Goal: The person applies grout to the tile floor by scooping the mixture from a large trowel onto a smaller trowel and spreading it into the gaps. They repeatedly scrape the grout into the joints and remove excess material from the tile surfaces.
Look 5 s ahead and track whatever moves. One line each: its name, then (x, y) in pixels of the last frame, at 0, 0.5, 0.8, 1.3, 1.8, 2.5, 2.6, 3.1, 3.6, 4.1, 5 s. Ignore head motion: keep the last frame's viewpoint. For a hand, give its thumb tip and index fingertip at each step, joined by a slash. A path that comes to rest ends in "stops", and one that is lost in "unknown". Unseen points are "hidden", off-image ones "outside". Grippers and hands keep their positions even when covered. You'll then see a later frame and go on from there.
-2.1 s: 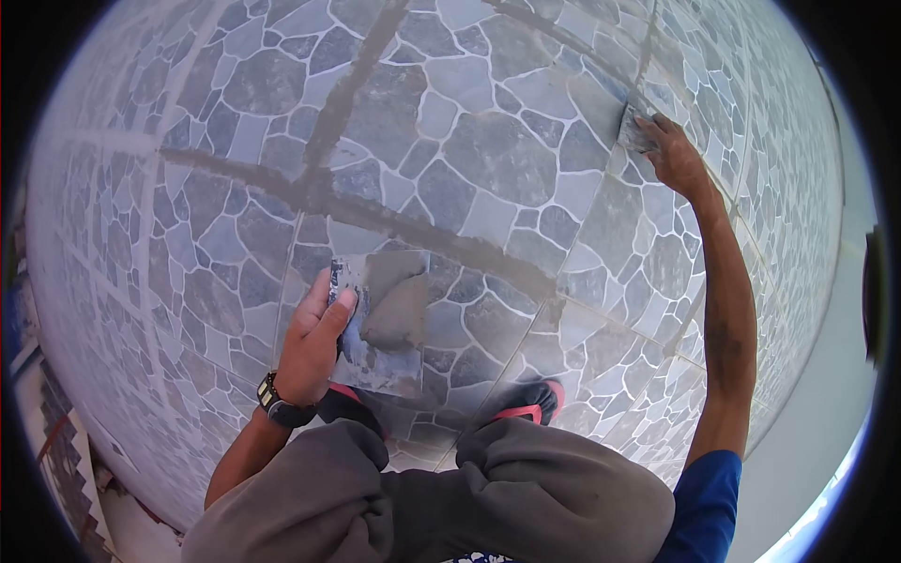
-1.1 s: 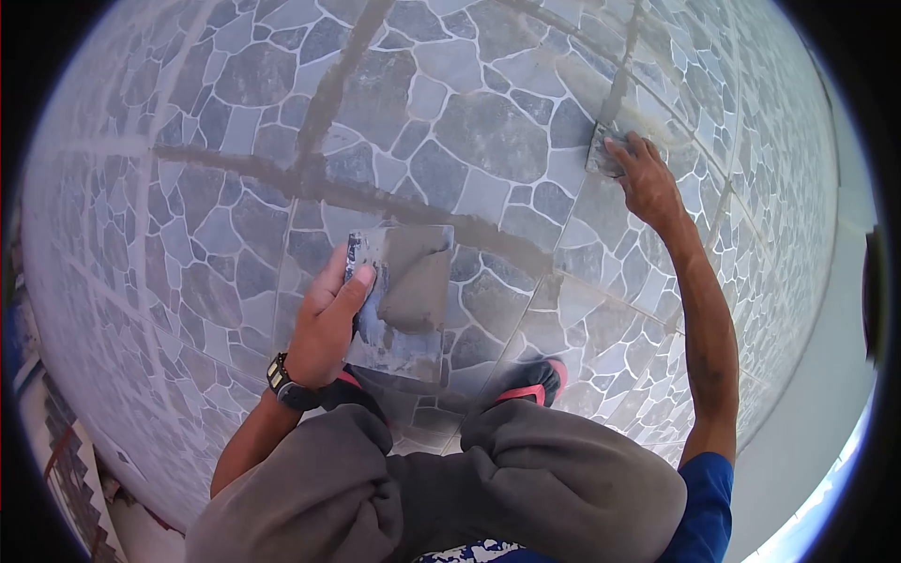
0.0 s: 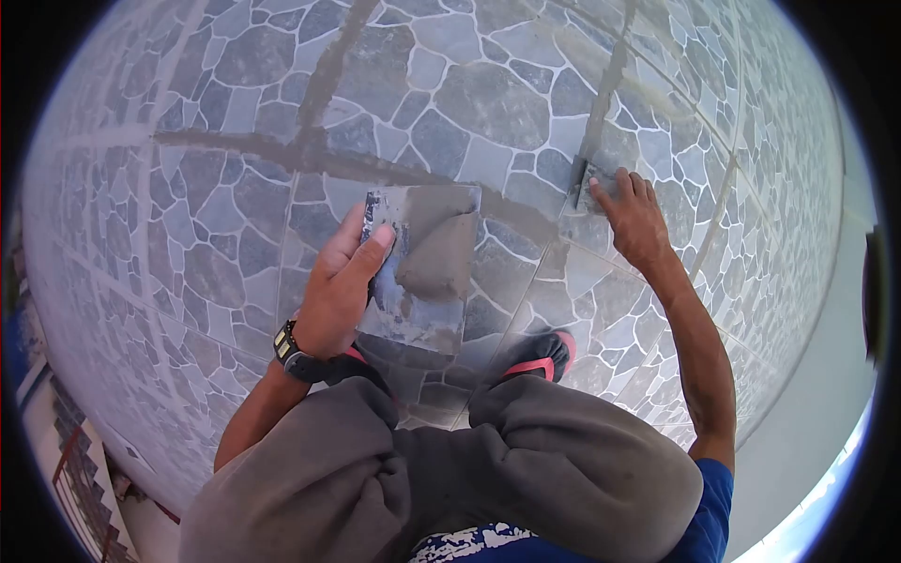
large metal trowel: (418, 269) (422, 274) (422, 275) (421, 272) (420, 268) (430, 224) (434, 229) (438, 247) (436, 252) (434, 257) (462, 262)
small grout float: (593, 190) (574, 215) (567, 222) (583, 219) (642, 45) (598, 132) (585, 164) (588, 267) (585, 267) (584, 279) (587, 301)
left hand: (383, 231)/(402, 206) (388, 232)/(407, 210) (390, 238)/(405, 205) (389, 241)/(404, 208) (387, 232)/(398, 202) (399, 179)/(416, 164) (403, 186)/(421, 168) (407, 211)/(424, 186) unknown
right hand: (621, 208)/(595, 177) (600, 231)/(578, 203) (596, 248)/(572, 219) (606, 241)/(592, 207) (649, 51)/(646, 40) (616, 153)/(602, 123) (601, 189)/(590, 156) (601, 281)/(594, 255) (578, 295)/(587, 263) (571, 313)/(579, 283) (596, 331)/(596, 284)

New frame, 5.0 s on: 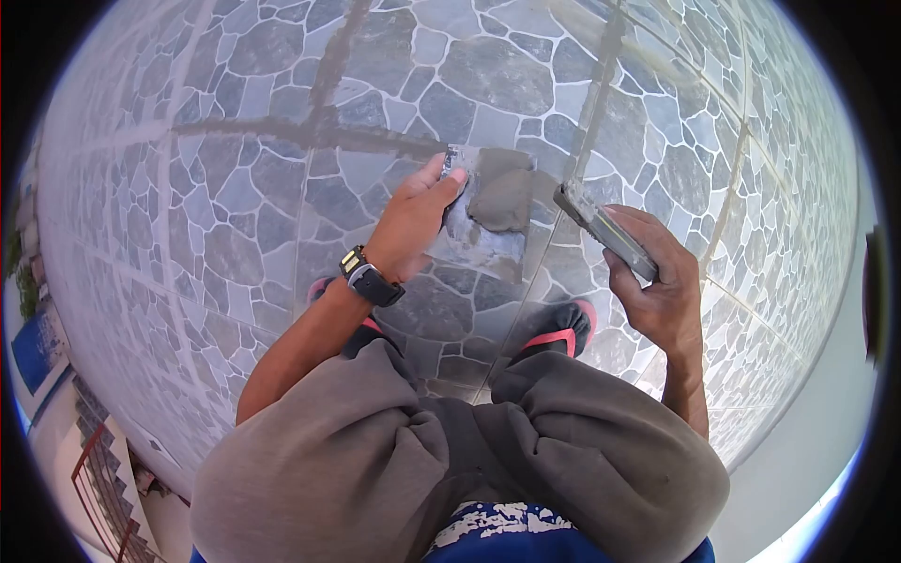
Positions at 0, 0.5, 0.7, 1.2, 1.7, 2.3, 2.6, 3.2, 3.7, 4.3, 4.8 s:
large metal trowel: (486, 213) (489, 224) (491, 230) (477, 223) (477, 225) (479, 221) (487, 225) (483, 225) (470, 218) (450, 213) (451, 205)
small grout float: (605, 232) (555, 232) (582, 246) (644, 270) (629, 244) (660, 258) (668, 260) (688, 274) (642, 231) (624, 179) (704, 275)
left hand: (460, 169)/(463, 160) (472, 182)/(489, 170) (468, 186)/(483, 172) (461, 180)/(473, 165) (460, 183)/(472, 170) (463, 180)/(475, 166) (472, 185)/(482, 173) (467, 186)/(477, 170) (453, 178)/(464, 162) (428, 176)/(445, 156) (431, 170)/(441, 154)
right hand: (617, 262)/(612, 214) (600, 275)/(560, 245) (623, 279)/(589, 251) (682, 272)/(642, 258) (613, 257)/(631, 235) (637, 275)/(658, 253) (652, 278)/(671, 257) (684, 283)/(691, 273) (634, 238)/(643, 239) (645, 172)/(626, 173) (707, 297)/(717, 272)

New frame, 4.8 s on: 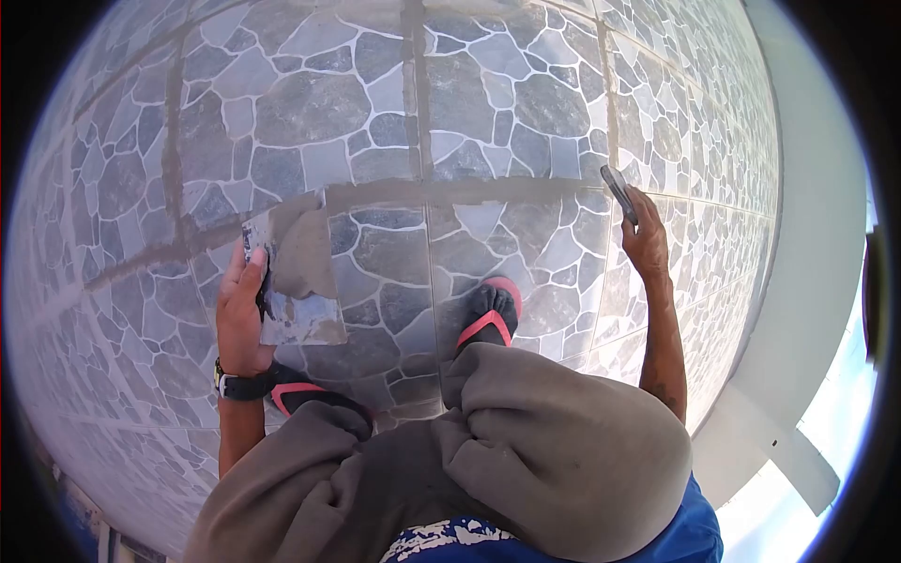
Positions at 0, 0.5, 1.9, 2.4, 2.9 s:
large metal trowel: (293, 272) (315, 267) (307, 258) (308, 242) (266, 243)
small grout float: (618, 194) (610, 202) (443, 200) (381, 240) (416, 135)
left hand: (254, 254)/(267, 227) (278, 246)/(290, 221) (269, 238)/(281, 213) (266, 233)/(288, 210) (214, 235)/(228, 197)
right hand: (632, 216)/(630, 185) (620, 227)/(618, 198) (461, 202)/(463, 188) (409, 277)/(367, 215) (460, 160)/(422, 118)

